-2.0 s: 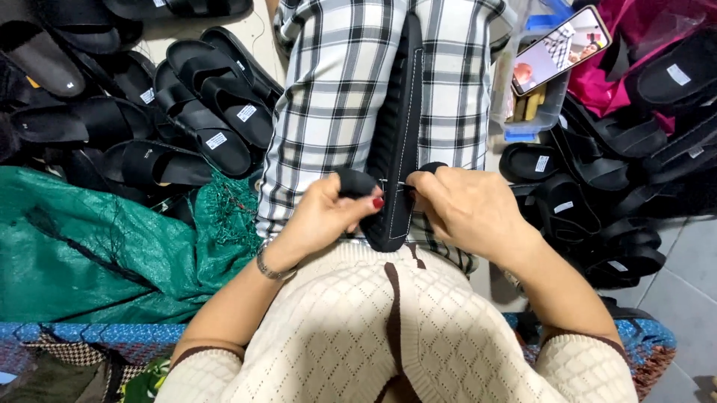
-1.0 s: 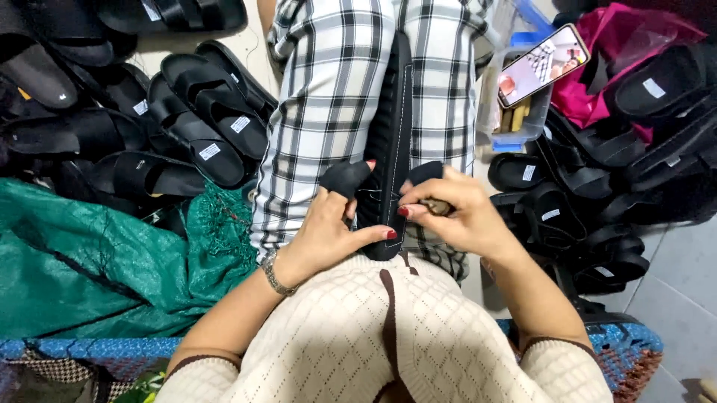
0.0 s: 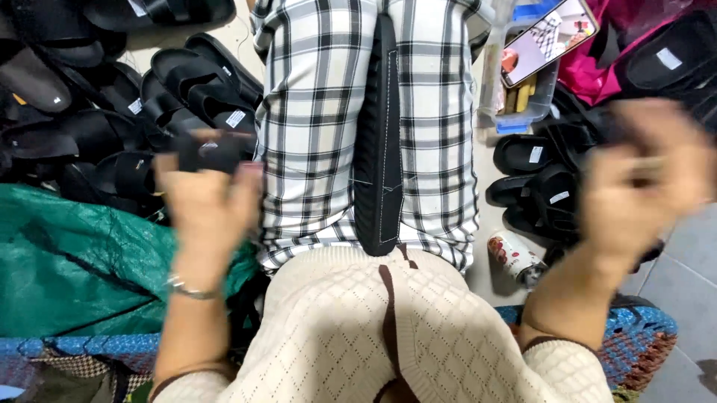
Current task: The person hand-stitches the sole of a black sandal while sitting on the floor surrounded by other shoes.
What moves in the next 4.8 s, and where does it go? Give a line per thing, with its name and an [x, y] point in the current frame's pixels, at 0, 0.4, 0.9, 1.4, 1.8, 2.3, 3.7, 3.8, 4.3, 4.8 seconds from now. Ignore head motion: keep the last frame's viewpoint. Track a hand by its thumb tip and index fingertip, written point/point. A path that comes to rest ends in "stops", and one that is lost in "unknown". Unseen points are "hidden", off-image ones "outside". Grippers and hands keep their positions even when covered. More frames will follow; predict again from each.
stitching awl with wooden handle: [643, 170] [471, 179] [495, 116] [435, 181] [435, 177] [416, 182] [462, 194] [448, 188] [437, 198] [448, 188]
thin stitching thread: [401, 185] [386, 193] [390, 184] [368, 187] [370, 186] [361, 190] [393, 190] [383, 186] [394, 182] [399, 180]
left hand: [239, 170]/[230, 139] [348, 233]/[378, 207] [311, 224]/[289, 238] [372, 223]/[360, 120] [372, 227]/[377, 128] [377, 222]/[377, 131] [396, 231]/[354, 206] [394, 227]/[357, 200] [382, 220]/[362, 157] [249, 163]/[236, 147]
right hand: [653, 138]/[677, 102] [432, 206]/[433, 207] [458, 131]/[455, 126] [437, 194]/[403, 173] [435, 192]/[398, 172] [425, 206]/[391, 173] [421, 208]/[419, 201] [416, 211]/[417, 207] [439, 192]/[427, 176] unknown

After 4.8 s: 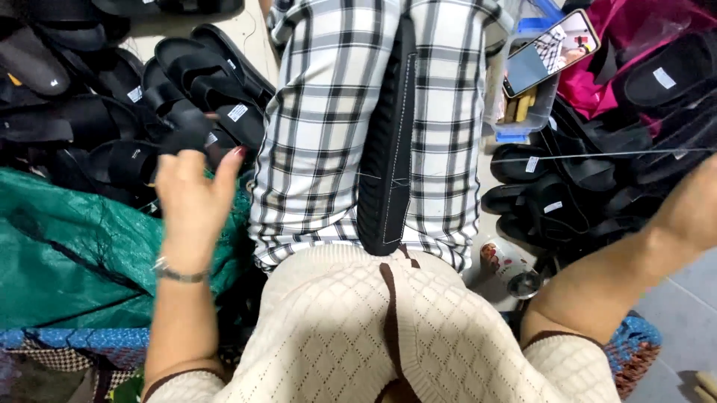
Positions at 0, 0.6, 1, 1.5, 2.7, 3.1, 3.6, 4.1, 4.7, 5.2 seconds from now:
stitching awl with wooden handle: [454, 189] [471, 176] [470, 158] [444, 180] [418, 177] [412, 187] [482, 227] [483, 204] [667, 157] [476, 202]
thin stitching thread: [403, 179] [402, 189] [403, 181] [376, 185] [373, 186] [371, 182] [401, 192] [402, 192] [408, 184] [403, 190]
left hand: [250, 153]/[237, 136] [372, 210]/[369, 165] [333, 240]/[303, 258] [357, 206]/[349, 110] [364, 205]/[341, 195] [362, 199]/[362, 185] [373, 215]/[341, 164] [398, 221]/[372, 144] [254, 153]/[255, 131] [360, 252]/[351, 250]

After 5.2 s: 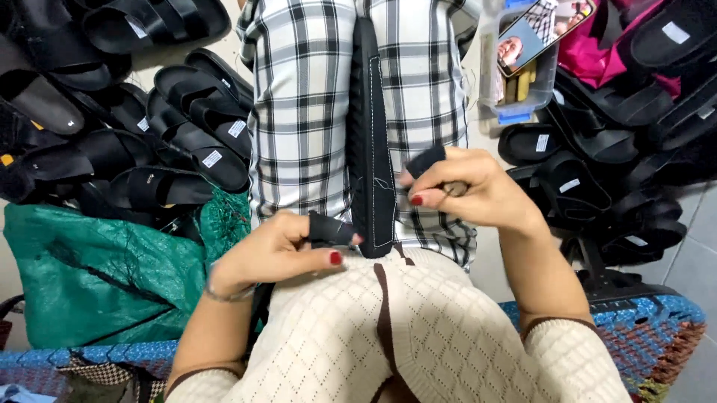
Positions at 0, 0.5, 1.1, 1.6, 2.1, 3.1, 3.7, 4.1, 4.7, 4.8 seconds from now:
stitching awl with wooden handle: [455, 188] [447, 141] [361, 121] [413, 164] [501, 129] [514, 148] [438, 168] [428, 161] [412, 163] [409, 162]
black sandal with white stitching: [371, 140] [371, 140] [359, 156] [364, 146] [364, 146] [364, 146] [376, 136] stops
thin stitching thread: [382, 184] [381, 177] [285, 180] hidden hidden [371, 174] [368, 170] [357, 170] stops
left hand: [345, 249]/[339, 247] [345, 233]/[316, 251] [103, 189]/[97, 186] unknown
right hand: [412, 192]/[408, 192] [404, 139]/[408, 149] [352, 106]/[375, 30] [388, 168]/[409, 94] [496, 138]/[499, 125] [511, 175]/[520, 154] [434, 182]/[404, 158] [428, 176]/[390, 153] [421, 184]/[386, 153] [418, 184]/[385, 154]

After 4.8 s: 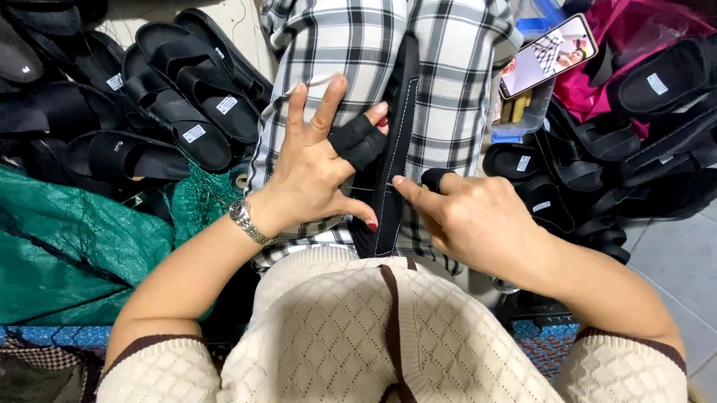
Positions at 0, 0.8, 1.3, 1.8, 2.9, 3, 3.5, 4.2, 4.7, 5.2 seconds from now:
stitching awl with wooden handle: [426, 188] [416, 192] [472, 234] [454, 218] [486, 204] [485, 182] [541, 121] [449, 185] [432, 186] [417, 187]
thin stitching thread: [367, 190] [374, 189] [384, 203] [402, 197] [412, 202] [410, 199] [398, 183] [374, 187] [369, 188] [373, 196]
left hand: [383, 224]/[391, 127] [364, 205]/[365, 185] [371, 226]/[347, 167] [396, 235]/[368, 185] [371, 250]/[385, 223] [379, 219]/[378, 186] [259, 204]/[271, 201] [378, 224]/[385, 121] [389, 226]/[393, 129] [348, 228]/[354, 214]
right hand: [432, 211]/[403, 176] [420, 198]/[416, 193] [455, 233]/[437, 197] [445, 235]/[433, 228] [442, 212]/[437, 219] [448, 194]/[439, 204] [511, 136]/[520, 102] [444, 198]/[411, 173] [436, 208]/[405, 173] [425, 189]/[428, 182]

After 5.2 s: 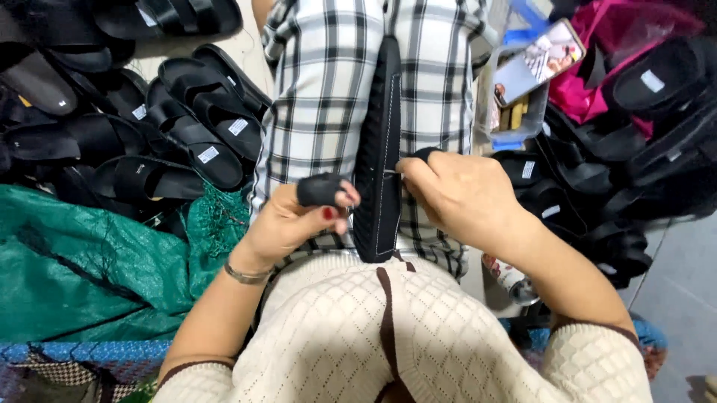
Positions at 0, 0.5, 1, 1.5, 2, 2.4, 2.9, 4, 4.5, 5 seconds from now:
stitching awl with wooden handle: [408, 175] [413, 173] [409, 177] [419, 183] [496, 191] [447, 177] [452, 189] [670, 165] [470, 162] [516, 119]
thin stitching thread: [365, 185] [354, 169] [355, 182] [370, 174] [359, 171] [393, 171] [397, 180] [392, 174] [394, 182] [390, 173]
left hand: [343, 216]/[348, 203] [322, 180]/[325, 160] [341, 211]/[343, 203] [384, 201]/[364, 176] [369, 193]/[352, 139] [393, 211]/[365, 145] [400, 213]/[370, 153] [237, 147]/[220, 149] [366, 209]/[378, 167] [275, 197]/[264, 210]
right hand: [416, 177]/[418, 169] [415, 177]/[393, 160] [418, 170]/[370, 151] [430, 188]/[384, 160] [488, 186]/[465, 136] [412, 176]/[411, 164] [420, 181]/[418, 173] [659, 126]/[659, 119] [438, 175]/[432, 185] [482, 130]/[490, 114]

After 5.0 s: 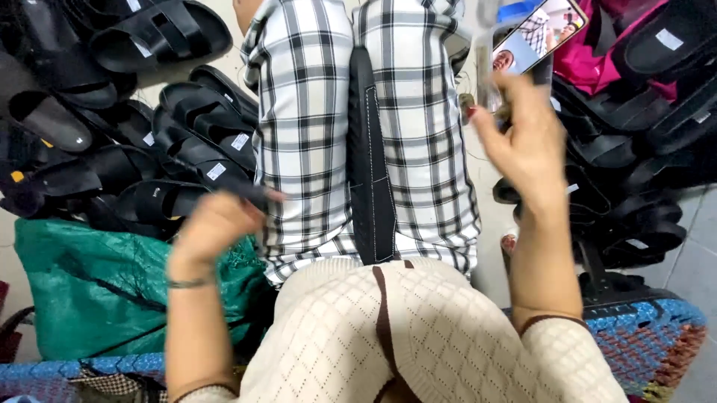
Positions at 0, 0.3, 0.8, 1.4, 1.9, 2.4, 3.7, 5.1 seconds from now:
stitching awl with wooden handle: [501, 112] [425, 182] [425, 172] [416, 172] [398, 177] [396, 187] [424, 193] [443, 156]
black sandal with white stitching: [369, 157] [369, 159] [368, 158] [364, 155] [361, 159] [372, 168] [373, 173] [380, 170]
thin stitching thread: [378, 180] [355, 187] [352, 185] [347, 183] [343, 184] [362, 190] [380, 191] [381, 179]
left hand: [269, 213]/[260, 227] [298, 178]/[262, 111] [363, 220]/[355, 117] [371, 217]/[355, 116] [367, 217]/[352, 121] [322, 215]/[331, 201] [383, 230]/[349, 162] [363, 227]/[324, 235]
right hand: [466, 126]/[474, 109] [420, 192]/[393, 164] [424, 186]/[386, 165] [427, 192]/[383, 164] [406, 195]/[374, 168] [411, 188]/[407, 183] [406, 190]/[410, 176] [405, 151]/[406, 162]

